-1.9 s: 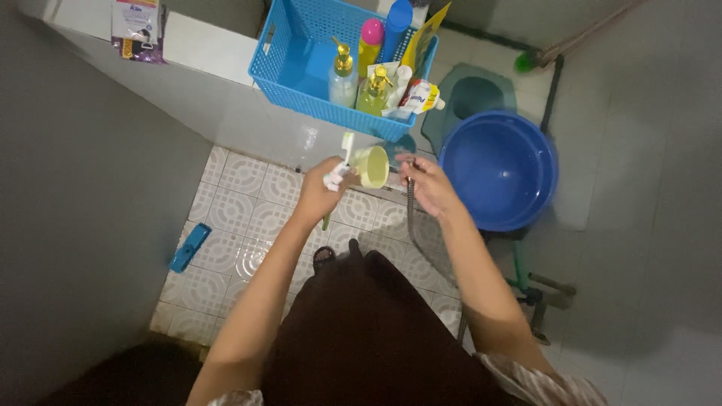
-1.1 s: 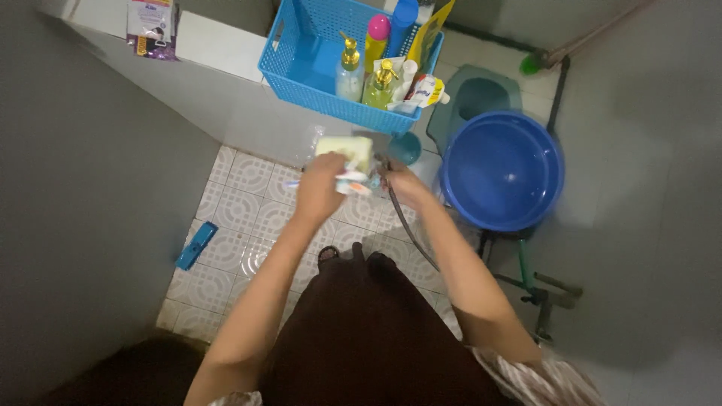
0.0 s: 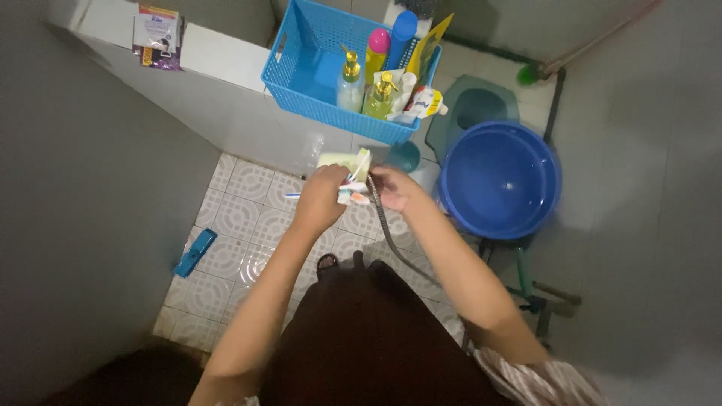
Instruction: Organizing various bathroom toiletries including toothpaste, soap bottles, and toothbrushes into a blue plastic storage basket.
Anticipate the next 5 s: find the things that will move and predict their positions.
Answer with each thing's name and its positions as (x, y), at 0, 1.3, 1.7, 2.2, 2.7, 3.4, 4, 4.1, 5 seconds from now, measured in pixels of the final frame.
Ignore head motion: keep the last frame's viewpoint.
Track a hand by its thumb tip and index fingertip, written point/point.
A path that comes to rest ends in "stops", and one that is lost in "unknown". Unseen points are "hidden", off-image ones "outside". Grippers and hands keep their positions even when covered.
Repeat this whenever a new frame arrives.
pale yellow plastic cup: (342, 166) (318, 143) (286, 53) (296, 32) (299, 54) (297, 48) (298, 63) stops
bunch of toothbrushes: (342, 194) (278, 165) (250, 119) (274, 106) (272, 100) (269, 105) (295, 58) (302, 57) (280, 66)
spray hose: (373, 189) (356, 168) (343, 133) hidden hidden hidden (334, 157) (336, 171) (335, 151)
left hand: (341, 199)/(348, 181) (298, 163)/(280, 151) (268, 87)/(251, 89) (290, 75)/(284, 79) (282, 80)/(274, 86) (276, 83)/(256, 81) (311, 52)/(296, 52) (322, 57)/(302, 53) (300, 68)/(294, 75)
right hand: (364, 169)/(360, 169) (353, 170)/(344, 166) (320, 127)/(331, 107) (315, 88)/(314, 55) (322, 80)/(320, 78) (316, 82)/(315, 79) (323, 158)/(320, 145) (328, 173)/(324, 159) (322, 145)/(314, 133)

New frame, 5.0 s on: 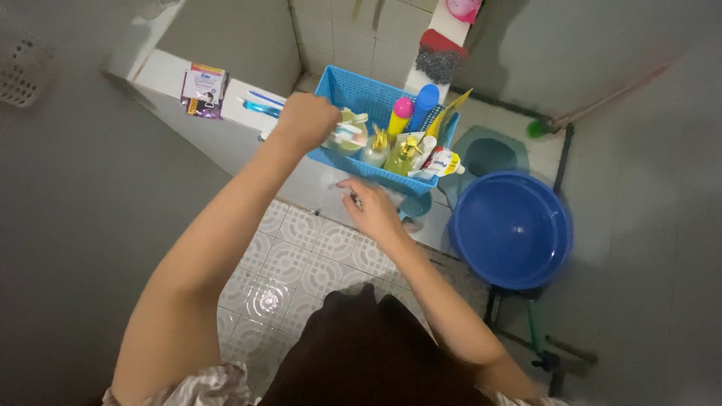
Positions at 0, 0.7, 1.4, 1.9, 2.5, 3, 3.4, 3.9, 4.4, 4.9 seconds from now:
bunch of toothbrushes: (310, 121) (314, 138) (303, 130) (315, 129) (335, 217) (366, 219) (380, 228) (382, 231) (372, 239) (363, 238)
spray hose: (357, 200) (352, 196) (360, 203) (360, 201) (380, 223) (398, 227) (405, 237) (406, 222) (417, 208) (406, 204)
light blue and black toothbrush: hidden hidden hidden hidden (362, 225) (374, 227) (384, 229) (397, 231) (398, 211) (390, 212)
left hand: (328, 123)/(322, 128) (340, 136)/(336, 138) (328, 138)/(322, 129) (332, 125)/(313, 125) (354, 193)/(354, 192) (380, 192)/(381, 201) (394, 205)/(391, 211) (397, 188)/(392, 202) (403, 230)/(388, 230) (389, 227)/(384, 231)
right hand: (344, 194)/(338, 182) (339, 193)/(336, 182) (346, 199)/(342, 190) (345, 200)/(341, 187) (358, 219)/(361, 213) (385, 221)/(390, 214) (396, 232)/(394, 215) (388, 225)/(400, 200) (402, 187)/(404, 191) (391, 179)/(388, 202)

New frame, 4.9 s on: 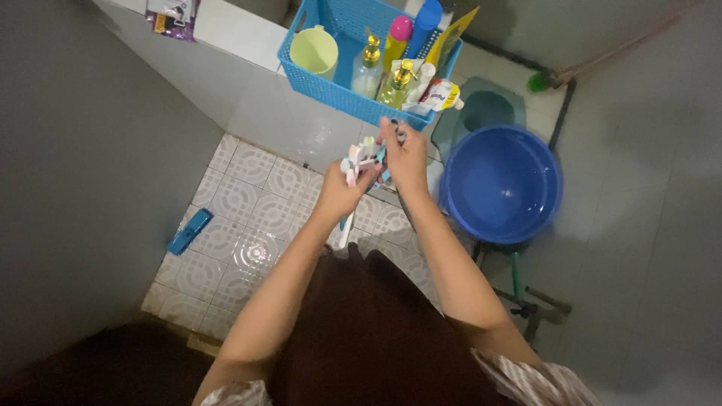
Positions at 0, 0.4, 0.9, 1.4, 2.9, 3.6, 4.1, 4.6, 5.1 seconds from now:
bunch of toothbrushes: (353, 180) (358, 181) (357, 180) (355, 169) (328, 142) (278, 83) (303, 58) (299, 71) (337, 162)
spray hose: (400, 144) (397, 169) (404, 140) (395, 151) (397, 163) (371, 152) (367, 150) (363, 149) (395, 162)
light blue and black toothbrush: (382, 153) (390, 142) (385, 151) (382, 129) (369, 135) (316, 77) (323, 61) (316, 69) (311, 62)
left hand: (381, 170)/(376, 174) (385, 167)/(381, 174) (382, 166)/(379, 172) (373, 156)/(368, 160) (354, 112)/(342, 111) (307, 64)/(298, 54) (319, 45)/(312, 36) (316, 67)/(297, 54) (364, 150)/(354, 155)
right hand: (386, 116)/(382, 142) (411, 108)/(384, 141) (392, 111)/(399, 150) (374, 124)/(379, 112) (376, 131)/(370, 160) (356, 151)/(365, 141) (350, 145)/(354, 144) (345, 145)/(349, 143) (376, 142)/(366, 135)

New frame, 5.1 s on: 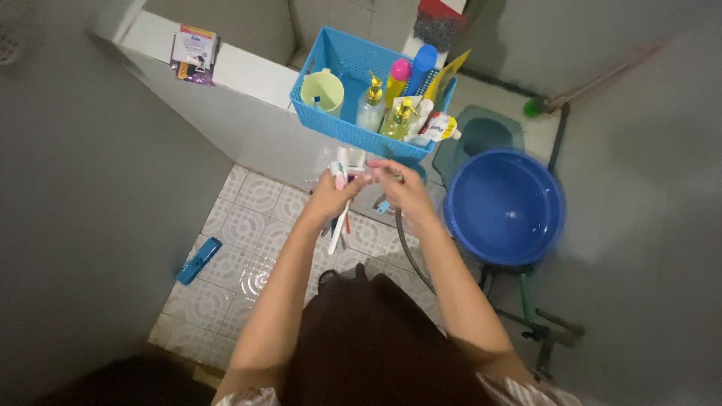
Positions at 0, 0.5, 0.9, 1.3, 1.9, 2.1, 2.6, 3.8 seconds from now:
bunch of toothbrushes: (342, 192) (362, 225) (372, 223) (377, 224) (385, 224) (384, 215) (392, 201) (382, 191)
spray hose: (397, 189) (413, 194) (408, 195) (416, 200) (429, 193) (424, 206) (427, 219) (423, 213)
white and green toothbrush: (341, 220) (373, 213) (384, 208) (392, 208) (397, 211) (395, 205) (400, 195) (407, 214)
left hand: (367, 180)/(358, 184) (394, 200)/(386, 222) (399, 207)/(388, 223) (405, 208)/(398, 220) (415, 202)/(408, 218) (408, 192)/(406, 201) (418, 183)/(414, 173) (407, 178)/(407, 169)
right hand: (378, 172)/(369, 166) (397, 168)/(392, 164) (407, 157)/(394, 167) (399, 176)/(397, 165) (413, 163)/(418, 159) (408, 188)/(419, 166) (413, 217)/(409, 200) (408, 200)/(408, 208)

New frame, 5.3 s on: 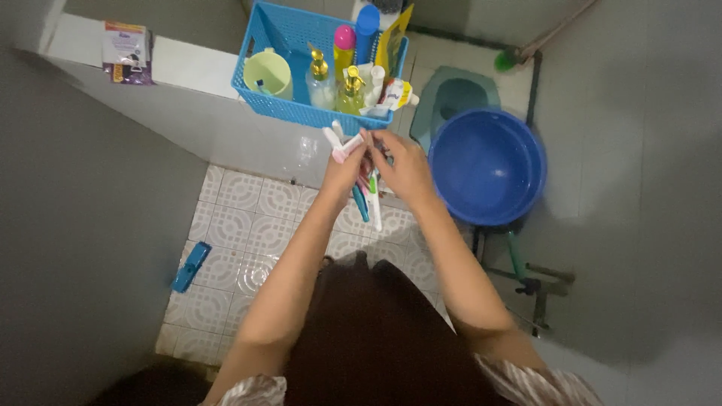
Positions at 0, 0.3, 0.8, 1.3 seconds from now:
bunch of toothbrushes: (351, 164) (337, 168) (329, 169) (298, 153)
spray hose: (389, 160) (376, 155) (367, 166) (361, 163)
white and green toothbrush: (373, 184) (355, 185) (344, 191) (333, 159)
left hand: (368, 143)/(367, 151) (356, 158)/(362, 146) (348, 158)/(355, 158) (313, 148)/(322, 137)
right hand: (370, 146)/(367, 131) (357, 146)/(353, 135) (345, 134)/(350, 144) (336, 150)/(331, 154)

